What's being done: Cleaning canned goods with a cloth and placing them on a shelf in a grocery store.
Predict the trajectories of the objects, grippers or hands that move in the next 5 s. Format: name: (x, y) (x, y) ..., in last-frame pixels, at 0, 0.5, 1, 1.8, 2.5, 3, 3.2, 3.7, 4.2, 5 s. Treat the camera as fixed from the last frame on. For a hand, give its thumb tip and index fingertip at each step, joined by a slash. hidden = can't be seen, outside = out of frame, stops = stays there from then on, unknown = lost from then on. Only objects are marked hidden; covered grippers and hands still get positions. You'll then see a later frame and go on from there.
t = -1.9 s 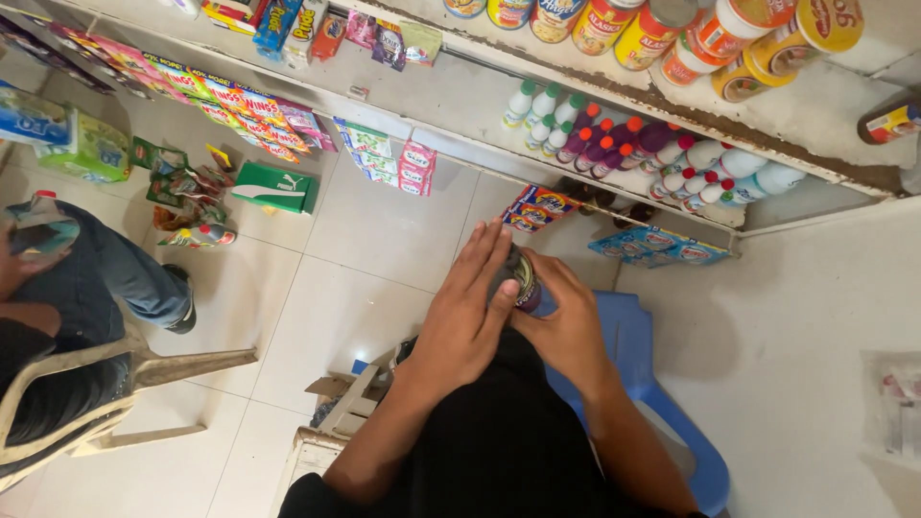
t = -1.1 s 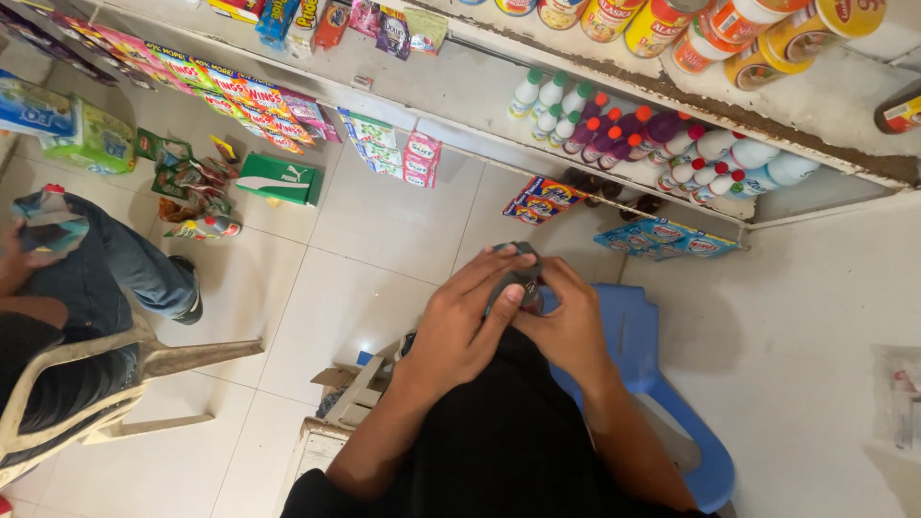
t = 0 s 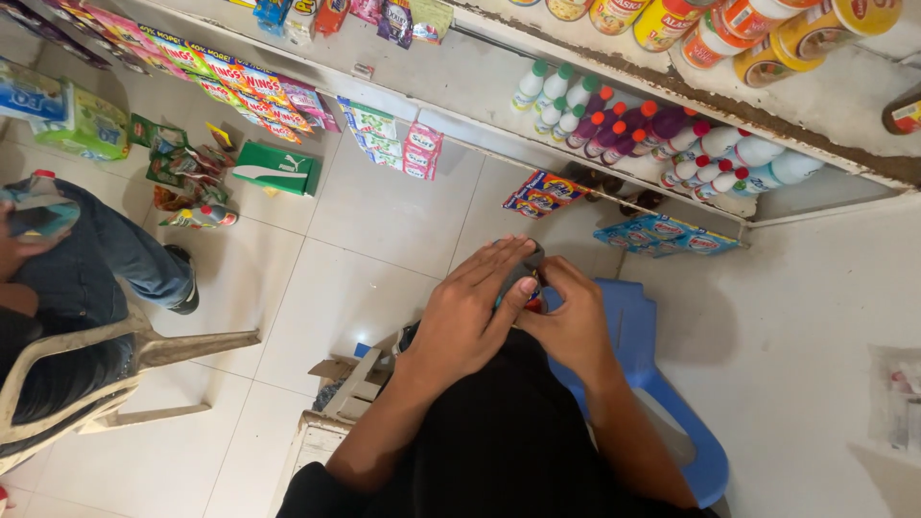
yellow can with red and dark label: (531, 291) (532, 292) (533, 291) (547, 286) (540, 257) (549, 256) (549, 255) (546, 261) stops
gray and blue cloth: (520, 269) (521, 272) (519, 274) (496, 261) (475, 262) (477, 262) (477, 261) (480, 262) stops
left hand: (538, 281)/(536, 241) (539, 286)/(539, 246) (529, 283)/(538, 259) (478, 237)/(512, 266) (447, 243)/(472, 262) (453, 256)/(479, 261) (453, 254)/(482, 265) (465, 254)/(499, 235) stops
right hand: (507, 297)/(524, 289) (507, 296)/(524, 293) (502, 296)/(513, 277) (509, 314)/(573, 252) (502, 279)/(571, 233) (513, 275)/(579, 231) (512, 274)/(578, 231) (508, 280)/(573, 232) stops

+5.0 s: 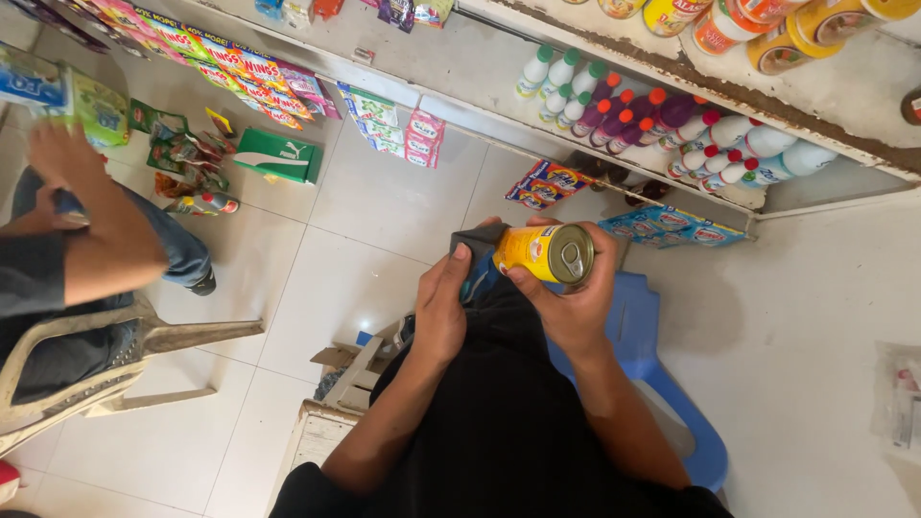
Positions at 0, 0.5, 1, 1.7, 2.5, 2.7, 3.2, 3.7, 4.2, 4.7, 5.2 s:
yellow can with red and dark label: (544, 253) (544, 252) (544, 251) (543, 253) (529, 266) (511, 279) (534, 273) (528, 290) (549, 262) (540, 257) (499, 225)
gray and blue cloth: (478, 259) (478, 256) (479, 256) (488, 258) (492, 253) (488, 247) (513, 266) (511, 278) (498, 272) (493, 262) (448, 245)
left hand: (462, 248)/(496, 229) (465, 248)/(498, 228) (465, 235)/(506, 249) (475, 250)/(507, 231) (485, 265)/(503, 220) (479, 260)/(496, 217) (514, 275)/(530, 248) (519, 280)/(531, 256) (494, 267)/(520, 259) (497, 253)/(502, 295) (453, 239)/(469, 270)
right hand: (503, 272)/(569, 224) (502, 272)/(568, 223) (502, 271)/(566, 223) (497, 277)/(556, 224) (498, 284)/(529, 226) (479, 306)/(507, 242) (502, 290)/(522, 234) (493, 294)/(513, 242) (524, 272)/(555, 223) (509, 282)/(551, 220) (461, 273)/(506, 185)

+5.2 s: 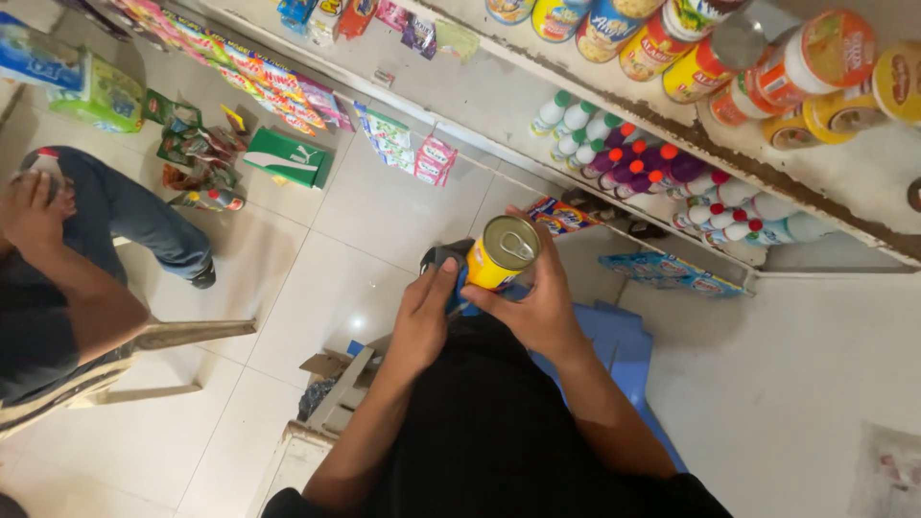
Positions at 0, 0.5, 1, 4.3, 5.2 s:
yellow can with red and dark label: (501, 252) (503, 170) outside outside hidden
gray and blue cloth: (449, 268) (458, 200) (438, 194) (424, 234) (585, 490)
left hand: (454, 262)/(468, 294) (454, 189)/(469, 230) (421, 190)/(442, 199) (407, 222)/(419, 227) (594, 483)/(595, 486)
right hand: (460, 297)/(511, 213) (478, 222)/(510, 153) outside outside (588, 511)/outside

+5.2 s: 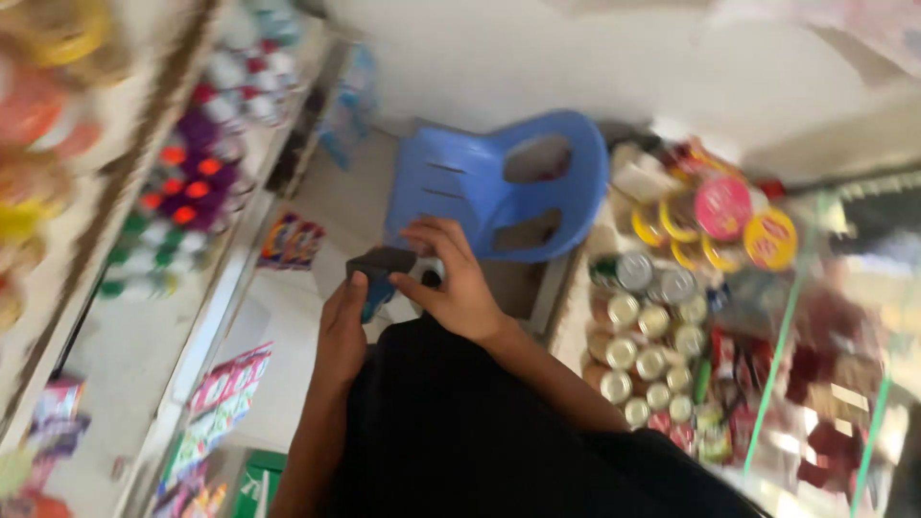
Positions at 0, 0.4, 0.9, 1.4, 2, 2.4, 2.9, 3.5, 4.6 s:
gray and blue cloth: (378, 276) (537, 236) (654, 156) (461, 204) (439, 233) (409, 249) (420, 263) (444, 294) (428, 304)
yellow can with pull-tab lid: hidden (463, 318) (463, 318) (463, 318) (463, 318) (463, 318) (480, 322) (446, 342) (455, 276)
left hand: (362, 270)/(384, 264) (535, 216)/(550, 228) (648, 133)/(659, 148) (454, 216)/(446, 206) (452, 229)/(439, 243) (425, 244)/(417, 259) (442, 261)/(431, 272) (456, 284)/(454, 307) (409, 306)/(456, 302)
right hand: (391, 279)/(404, 232) (572, 209)/(588, 180) (684, 136)/(698, 113) (374, 184)/(359, 183) (442, 333)/(455, 344) (439, 322)/(463, 332) (466, 331)/(482, 340) (428, 366)/(432, 394) (452, 312)/(490, 343)

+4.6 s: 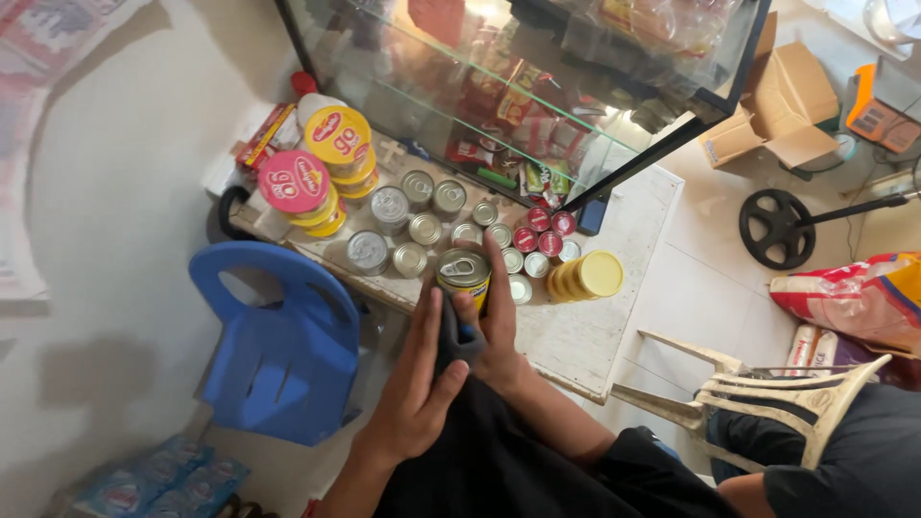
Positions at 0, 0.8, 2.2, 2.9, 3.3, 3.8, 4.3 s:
gray and blue cloth: (453, 335) (376, 347) (356, 331) outside outside outside outside
yellow can with pull-tab lid: (463, 281) (361, 308) (310, 285) outside outside outside outside
left hand: (463, 364)/(441, 293) (390, 360)/(352, 311) (375, 341)/(325, 312) outside outside outside outside
right hand: (458, 297)/(485, 237) (396, 338)/(390, 272) (355, 300)/(332, 258) outside outside outside outside

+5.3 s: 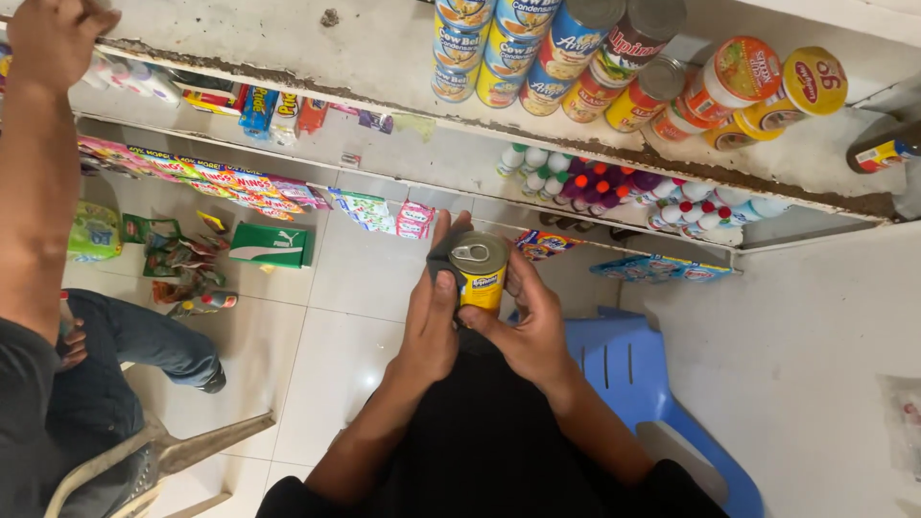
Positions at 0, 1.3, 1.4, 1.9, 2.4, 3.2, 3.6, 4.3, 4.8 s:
gray and blue cloth: (445, 259) (457, 314) (458, 309) (540, 326) (559, 331) (588, 334) (596, 338) (588, 335) (588, 331)
yellow can with pull-tab lid: (479, 273) (492, 300) (495, 314) (558, 305) (570, 314) (598, 306) (599, 305) (600, 319) (599, 316)
left hand: (448, 275)/(444, 215) (460, 328)/(448, 263) (462, 327)/(453, 264) (545, 336)/(530, 279) (571, 348)/(541, 292) (596, 346)/(574, 290) (603, 349)/(581, 293) (600, 344)/(570, 291) (600, 339)/(572, 288)
right hand: (454, 319)/(497, 239) (471, 347)/(508, 263) (478, 367)/(507, 277) (540, 349)/(570, 279) (567, 358)/(572, 282) (588, 351)/(604, 278) stops

